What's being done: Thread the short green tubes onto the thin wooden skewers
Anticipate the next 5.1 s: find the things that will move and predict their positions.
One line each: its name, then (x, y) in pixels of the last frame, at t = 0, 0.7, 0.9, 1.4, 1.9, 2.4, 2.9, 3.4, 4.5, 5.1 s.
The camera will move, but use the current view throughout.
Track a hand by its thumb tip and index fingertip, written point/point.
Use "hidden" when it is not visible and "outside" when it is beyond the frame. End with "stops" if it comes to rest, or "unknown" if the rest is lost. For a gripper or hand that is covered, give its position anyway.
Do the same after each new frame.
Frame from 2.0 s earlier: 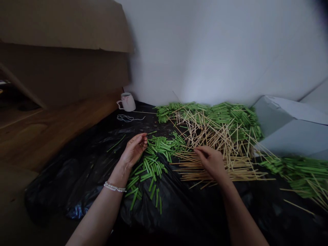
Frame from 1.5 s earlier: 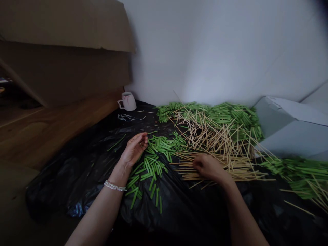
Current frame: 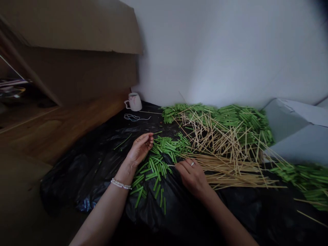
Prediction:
thin wooden skewer: (173, 165) (171, 169) (170, 168) (170, 169) (172, 166) (175, 165) (168, 180) (163, 187) (225, 149) (190, 181)
short green tube: hidden hidden hidden (134, 197) (149, 205) (160, 168) (145, 134) (140, 133) stops
right hand: (180, 169)/(174, 167) (179, 173)/(171, 168) (178, 173)/(171, 168) (179, 173)/(171, 169) (181, 172)/(174, 166) (183, 169)/(177, 164) (172, 180)/(170, 173) (164, 192)/(164, 178) (206, 177)/(203, 172) (170, 188)/(170, 191)

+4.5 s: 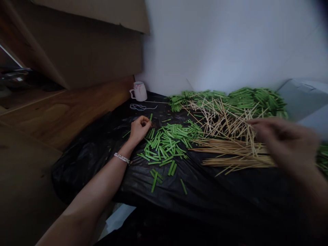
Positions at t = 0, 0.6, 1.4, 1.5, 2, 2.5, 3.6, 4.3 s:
thin wooden skewer: (250, 122) (208, 161) (192, 132) (189, 134) (180, 131) (183, 133) (176, 137) (176, 138)
short green tube: (151, 118) (151, 119) (151, 119) (151, 120) (150, 120) (158, 120) (169, 135) (170, 135)
left hand: (151, 122)/(150, 123) (151, 123)/(150, 124) (151, 123)/(151, 125) (151, 123)/(150, 125) (150, 123)/(150, 124) (158, 124)/(157, 124) (171, 139)/(171, 134) (170, 137)/(170, 134)
right hand: (228, 153)/(222, 151) (187, 169)/(187, 172) (174, 144)/(174, 144) (171, 144)/(172, 143) (162, 143)/(162, 143) (184, 136)/(186, 133) (187, 144)/(179, 136) (186, 144)/(179, 137)

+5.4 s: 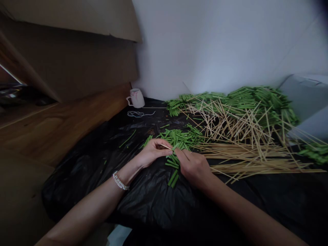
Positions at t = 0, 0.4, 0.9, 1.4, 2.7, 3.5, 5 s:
thin wooden skewer: (173, 151) (183, 138) (182, 139) (179, 141) (176, 142) (175, 144) (179, 142)
short green tube: (173, 150) (181, 137) (181, 138) (179, 141) (176, 142) (176, 144) (180, 143)
short green tube: hidden hidden hidden (158, 141) (163, 136) (165, 137) (177, 141)
left hand: (172, 152)/(171, 148) (159, 134)/(160, 135) (164, 146)/(161, 147) (162, 139)/(160, 141) (164, 138)/(167, 135) (165, 140)/(167, 137) (163, 151)/(165, 151)
right hand: (181, 156)/(175, 149) (191, 145)/(186, 140) (191, 146)/(186, 140) (189, 149)/(183, 142) (189, 151)/(180, 142) (187, 152)/(179, 144) (189, 149)/(182, 143)

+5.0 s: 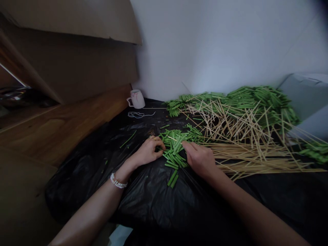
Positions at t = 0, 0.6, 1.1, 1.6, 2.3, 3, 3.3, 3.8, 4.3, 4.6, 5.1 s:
short green tube: hidden (161, 142) (164, 136) (164, 136) (165, 136) (166, 139) (167, 141) (175, 141) (175, 140) (176, 140) (173, 142)
short green tube: hidden hidden hidden hidden hidden hidden hidden hidden (164, 154) (159, 142) (163, 135)
left hand: (163, 151)/(165, 151) (162, 145)/(165, 146) (163, 140)/(165, 136) (163, 139)/(165, 137) (163, 139)/(164, 137) (164, 140)/(164, 138) (165, 142)/(165, 141) (167, 150)/(167, 148) (165, 156)/(165, 154) (163, 140)/(163, 138) (163, 140)/(164, 138)

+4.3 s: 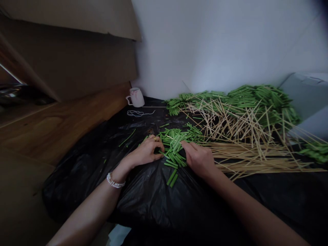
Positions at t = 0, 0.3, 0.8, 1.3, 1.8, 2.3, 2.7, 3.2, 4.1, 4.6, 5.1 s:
short green tube: (163, 153) (158, 141) (163, 134) (164, 134) (164, 135) (165, 136) (166, 139) (173, 138) (173, 138) (171, 140) (171, 141)
left hand: (164, 155)/(164, 153) (162, 139)/(162, 137) (163, 139)/(164, 137) (163, 138)/(163, 137) (163, 138)/(163, 137) (164, 141)/(163, 138) (164, 142)/(163, 141) (166, 143)/(164, 144) (168, 151)/(169, 149) (163, 137)/(162, 138) (162, 137)/(164, 137)

